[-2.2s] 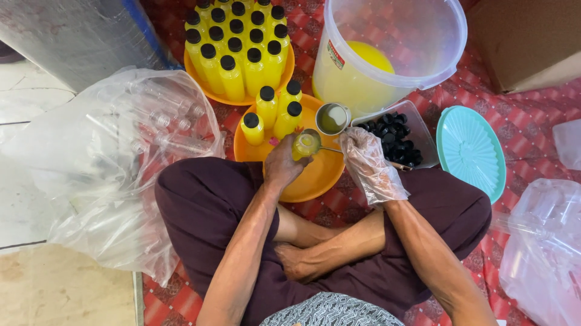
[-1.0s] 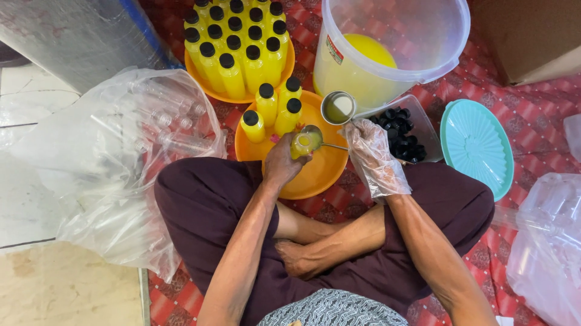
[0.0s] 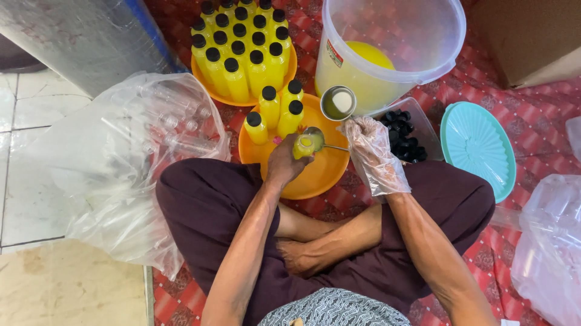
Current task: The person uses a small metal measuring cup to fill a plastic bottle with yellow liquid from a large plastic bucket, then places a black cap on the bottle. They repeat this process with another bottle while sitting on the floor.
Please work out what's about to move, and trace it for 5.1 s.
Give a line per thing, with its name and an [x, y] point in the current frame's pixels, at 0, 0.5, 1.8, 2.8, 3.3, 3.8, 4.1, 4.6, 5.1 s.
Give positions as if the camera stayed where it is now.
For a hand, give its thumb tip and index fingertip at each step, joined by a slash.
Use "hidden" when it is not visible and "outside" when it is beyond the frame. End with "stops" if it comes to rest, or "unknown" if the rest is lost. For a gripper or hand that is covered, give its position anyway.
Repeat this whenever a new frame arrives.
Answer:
small metal measuring cup: [339, 103] [347, 108] [339, 103] [393, 13] [356, 40] [353, 47] outside [352, 83] [331, 121]
uncapped plastic bottle of yellow liquid: [304, 147] [308, 149] [308, 153] [304, 137] [302, 127] [300, 125] [302, 136] [301, 147] [303, 143]
left hand: [312, 156]/[301, 136] [314, 158]/[303, 136] [279, 191]/[270, 192] [310, 157]/[296, 137] [310, 158]/[300, 140] [310, 154]/[301, 136] [311, 159]/[299, 137] [312, 155]/[296, 135] [316, 153]/[294, 132]
right hand: [343, 123]/[344, 131] [356, 128]/[354, 136] [348, 118]/[350, 135] [420, 28]/[414, 23] [371, 19]/[368, 21] [365, 48]/[373, 50] [399, 19]/[396, 24] [371, 122]/[363, 106] [335, 135]/[333, 136]

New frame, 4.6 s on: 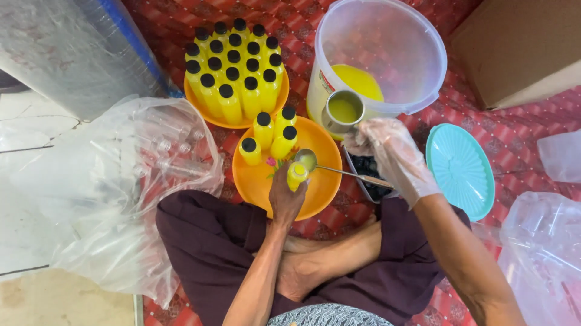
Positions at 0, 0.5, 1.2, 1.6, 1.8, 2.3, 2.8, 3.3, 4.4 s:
small metal measuring cup: [343, 111] [323, 145] [314, 146] [315, 146] [316, 148] hidden hidden hidden hidden
right hand: [362, 149]/[354, 133] [327, 159]/[325, 160] [323, 161]/[323, 162] [326, 161]/[325, 163] [328, 160]/[329, 163] unknown

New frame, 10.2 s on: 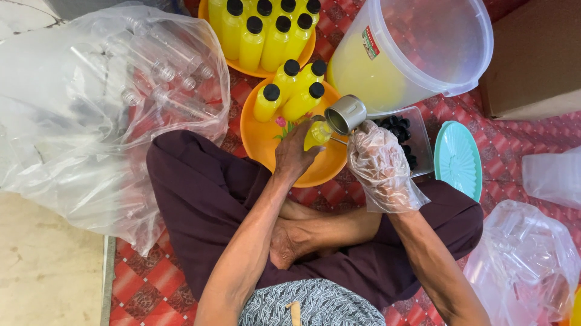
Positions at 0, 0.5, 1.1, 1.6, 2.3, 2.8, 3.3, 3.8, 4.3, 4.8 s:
small metal measuring cup: hidden hidden [450, 24] [390, 35] [382, 32] [464, 0] [352, 116] [341, 121] stops
uncapped plastic bottle of yellow liquid: [318, 135] [310, 136] [306, 145] [309, 143] [311, 144] [307, 146] [308, 141] stops
left hand: [324, 148]/[314, 119] [317, 148]/[303, 122] [311, 154]/[300, 129] [311, 153]/[302, 129] [312, 152]/[304, 130] [313, 153]/[301, 129] [318, 151]/[303, 123] stops

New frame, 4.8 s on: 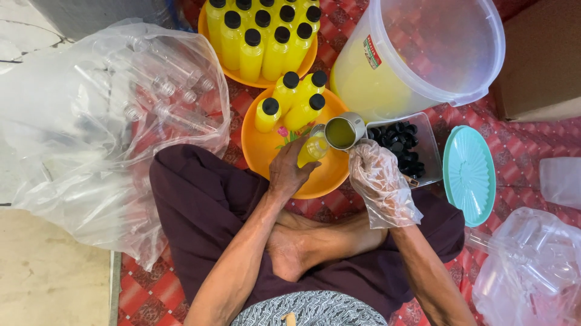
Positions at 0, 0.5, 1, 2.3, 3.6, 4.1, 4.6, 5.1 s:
small metal measuring cup: [344, 131] [346, 132] [346, 133] [346, 131] [347, 132] [345, 134] [320, 170] [320, 163]
uncapped plastic bottle of yellow liquid: [312, 150] [313, 150] [314, 151] [315, 149] [315, 149] [313, 150] [300, 148] [297, 145]
left hand: [319, 163]/[307, 136] [320, 163]/[308, 137] [320, 163]/[308, 137] [319, 164]/[309, 137] [318, 163]/[309, 136] [316, 163]/[308, 136] [307, 158]/[295, 133] [307, 154]/[292, 130]
right hand: [352, 157]/[350, 157] [350, 161]/[348, 161] [348, 164]/[347, 164] [345, 171]/[345, 170] [342, 179]/[342, 177] [336, 174]/[337, 172] [323, 182]/[325, 180] [331, 173]/[332, 172]

